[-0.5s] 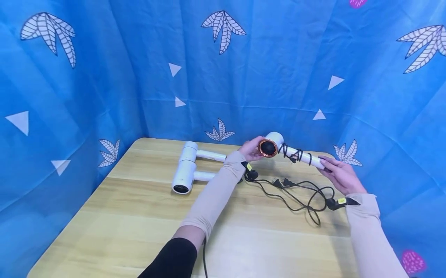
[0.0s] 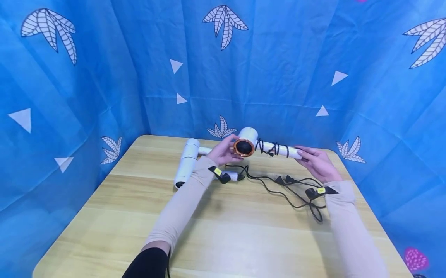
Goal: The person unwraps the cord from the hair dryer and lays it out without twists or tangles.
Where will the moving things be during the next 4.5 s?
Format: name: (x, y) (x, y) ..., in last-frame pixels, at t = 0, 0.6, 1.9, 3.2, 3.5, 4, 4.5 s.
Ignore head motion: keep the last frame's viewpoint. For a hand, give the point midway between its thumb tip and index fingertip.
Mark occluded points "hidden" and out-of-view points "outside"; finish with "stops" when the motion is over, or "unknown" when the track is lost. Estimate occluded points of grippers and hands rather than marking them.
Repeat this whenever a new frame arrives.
white hair dryer with orange ring and black cord: (249, 137) (223, 149) (216, 152) (221, 158) (221, 158) (221, 157) (217, 155)
left hand: (238, 142) (214, 153) (207, 153) (212, 158) (213, 158) (212, 158) (209, 156)
right hand: (294, 150) (271, 155) (254, 164) (262, 163) (266, 161) stops

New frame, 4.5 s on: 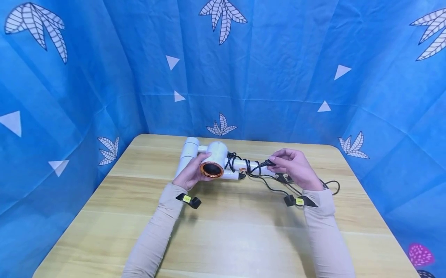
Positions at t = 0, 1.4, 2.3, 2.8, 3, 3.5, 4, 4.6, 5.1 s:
white hair dryer with orange ring and black cord: (217, 154) (208, 146) (213, 150) (215, 153) (215, 153) (213, 152) (210, 150) (206, 147) (205, 147)
left hand: (208, 156) (198, 149) (203, 153) (206, 156) (205, 156) (203, 155) (200, 152) (196, 151) (196, 149)
right hand: (268, 159) (256, 177) (270, 168) (280, 159) (282, 156) (284, 152) (278, 159) (268, 171) (266, 175)

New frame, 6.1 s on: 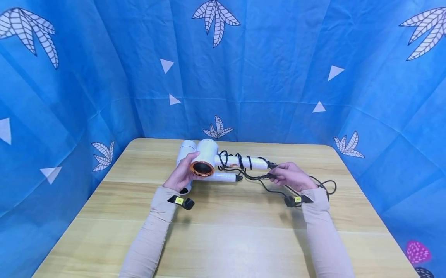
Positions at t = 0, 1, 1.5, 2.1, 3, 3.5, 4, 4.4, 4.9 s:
right hand: (268, 174) (282, 157) (285, 152) (291, 146) (277, 164) (267, 177) (266, 176) (268, 173) (277, 161)

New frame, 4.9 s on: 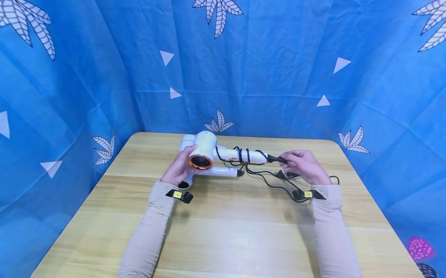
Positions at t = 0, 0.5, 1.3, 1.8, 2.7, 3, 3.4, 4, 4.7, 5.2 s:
right hand: (280, 157) (286, 147) (300, 135) (303, 137) (295, 164) (289, 174) (281, 176) (277, 165) (283, 155) (289, 145)

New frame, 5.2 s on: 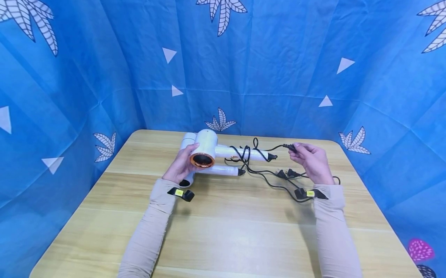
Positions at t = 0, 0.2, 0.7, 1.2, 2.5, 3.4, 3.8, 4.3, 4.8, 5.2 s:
white hair dryer with orange ring and black cord: (206, 143) (208, 144) (209, 145) (207, 145) (201, 141) (198, 137) (199, 137) (202, 139) (204, 142) (206, 145)
left hand: (197, 146) (199, 147) (200, 149) (200, 148) (193, 143) (189, 139) (190, 139) (191, 141) (193, 144) (196, 148)
right hand: (291, 145) (297, 140) (305, 134) (311, 133) (327, 186) (301, 172) (300, 150) (308, 138) (322, 131) (338, 128)

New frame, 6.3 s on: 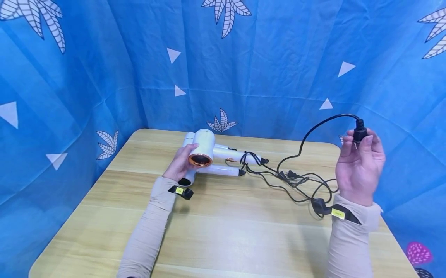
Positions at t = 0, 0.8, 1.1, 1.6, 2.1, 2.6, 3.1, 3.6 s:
white hair dryer with orange ring and black cord: (203, 143) (198, 138) (197, 137) (197, 136) (198, 136) (200, 137) (204, 141) (208, 145)
left hand: (195, 147) (190, 141) (188, 140) (188, 139) (189, 139) (189, 139) (193, 143) (198, 147)
right hand: (366, 133) (345, 137) (337, 136) (332, 135) (330, 133) (335, 131) (344, 130) (349, 130)

